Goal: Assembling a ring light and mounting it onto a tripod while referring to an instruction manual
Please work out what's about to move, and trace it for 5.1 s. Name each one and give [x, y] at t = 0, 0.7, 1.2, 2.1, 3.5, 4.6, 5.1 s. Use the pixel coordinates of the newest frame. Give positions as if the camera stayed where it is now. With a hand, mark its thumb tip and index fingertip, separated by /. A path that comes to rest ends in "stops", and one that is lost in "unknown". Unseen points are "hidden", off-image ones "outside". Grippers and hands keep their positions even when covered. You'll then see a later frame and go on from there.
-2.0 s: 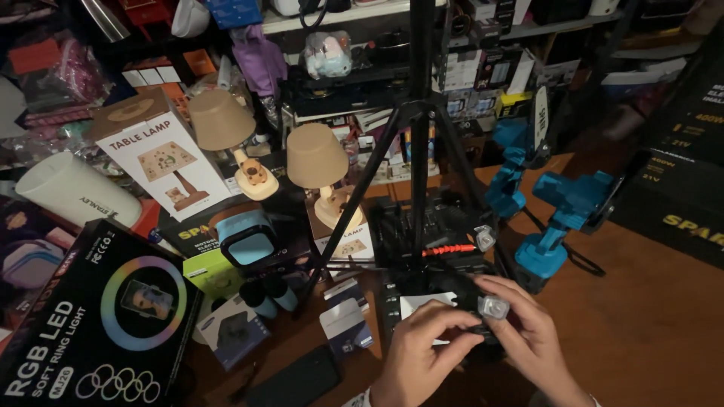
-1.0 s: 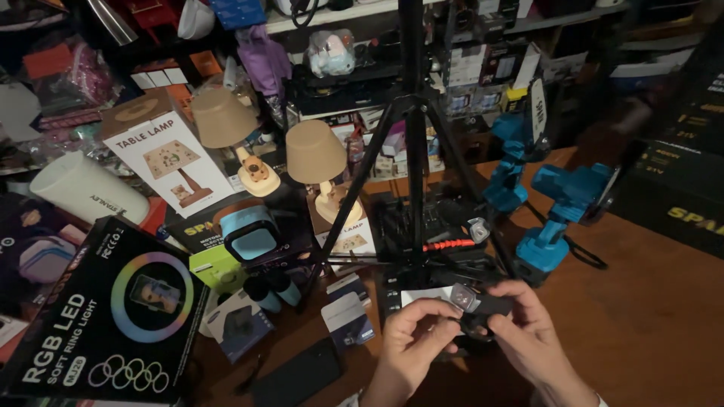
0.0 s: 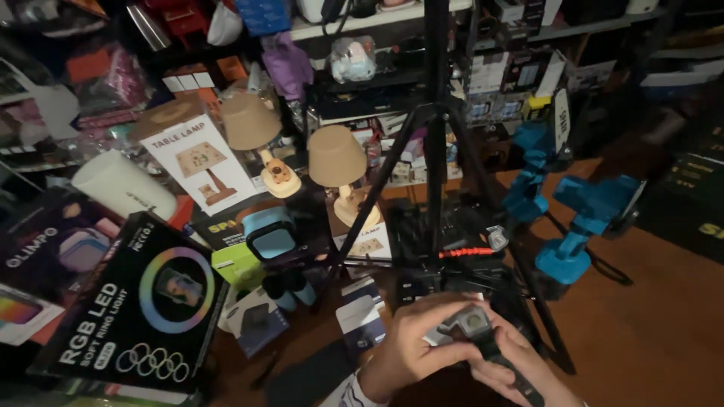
small black clip-on light with orange button: [476, 328] [385, 260] [325, 149] [363, 155] [376, 167] [371, 167] [365, 170]
left hand: [479, 350]/[480, 301] [371, 265]/[374, 235] [310, 147]/[335, 130] [349, 155]/[360, 132] [347, 164]/[378, 148] [347, 157]/[381, 157] [348, 168]/[373, 152]
right hand: [496, 321]/[458, 307] [432, 281]/[421, 265] [399, 245]/[402, 223] [391, 180]/[403, 175] [394, 186]/[392, 185] [385, 187]/[386, 181] [382, 187]/[390, 174]

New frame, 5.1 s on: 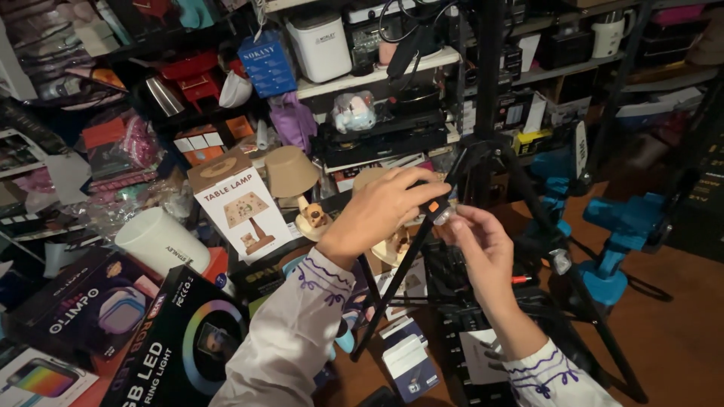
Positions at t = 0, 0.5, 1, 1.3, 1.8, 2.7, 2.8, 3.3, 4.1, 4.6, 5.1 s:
small black clip-on light with orange button: [436, 206] [431, 206] [429, 201] [428, 200] [429, 204] [425, 201] [422, 202] [421, 205] [414, 204] stops
left hand: [419, 205]/[451, 186] [420, 214]/[437, 168] [419, 219]/[421, 190] [425, 230]/[419, 182] [424, 218]/[425, 183] [422, 214]/[419, 180] [423, 216]/[419, 182] [419, 232]/[411, 199] [414, 217]/[411, 179] stops
right hand: [453, 222]/[456, 208] [447, 215]/[450, 199] [449, 217]/[451, 199] [445, 217]/[451, 198] [445, 218]/[454, 196] [447, 219]/[455, 197] [446, 226]/[458, 199] [559, 294]/[573, 243] [475, 283]/[467, 249] [431, 243]/[425, 213] [430, 245]/[424, 213]

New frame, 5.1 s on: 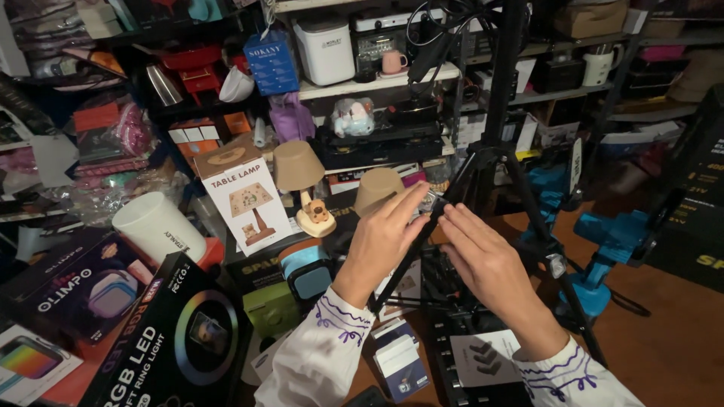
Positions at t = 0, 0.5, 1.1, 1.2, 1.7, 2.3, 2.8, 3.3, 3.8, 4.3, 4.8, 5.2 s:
left hand: [429, 216]/[431, 184] [429, 216]/[431, 184] [426, 215]/[432, 188] [426, 217]/[430, 191] [433, 221]/[434, 195] [429, 225]/[425, 191] [464, 188]/[468, 147] [465, 171]/[478, 142] [407, 198]/[415, 177] [511, 291]/[510, 268] [555, 272]/[559, 250] [545, 266]/[560, 246]
right hand: [443, 244]/[440, 214] [443, 243]/[440, 212] [450, 224]/[451, 198] [448, 223]/[449, 198] [446, 222]/[447, 202] [478, 249]/[479, 228] [497, 174]/[498, 157] [486, 165]/[492, 157] [527, 237]/[543, 226] [588, 275]/[590, 261] [568, 278]/[574, 253] [564, 277]/[568, 255]

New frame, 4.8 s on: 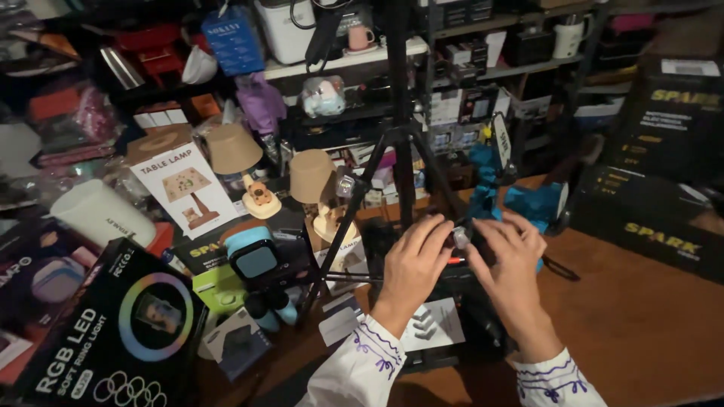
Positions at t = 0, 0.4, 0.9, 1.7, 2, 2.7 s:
left hand: [452, 239]/[451, 220] [448, 235]/[457, 216] [453, 233]/[458, 215] [467, 237]/[457, 211] [371, 225]/[359, 233] [356, 195]/[342, 170]
right hand: [469, 245]/[474, 222] [471, 245]/[475, 224] [475, 251]/[480, 225] [480, 250]/[485, 222] [473, 266]/[481, 241] [374, 214]/[379, 180]

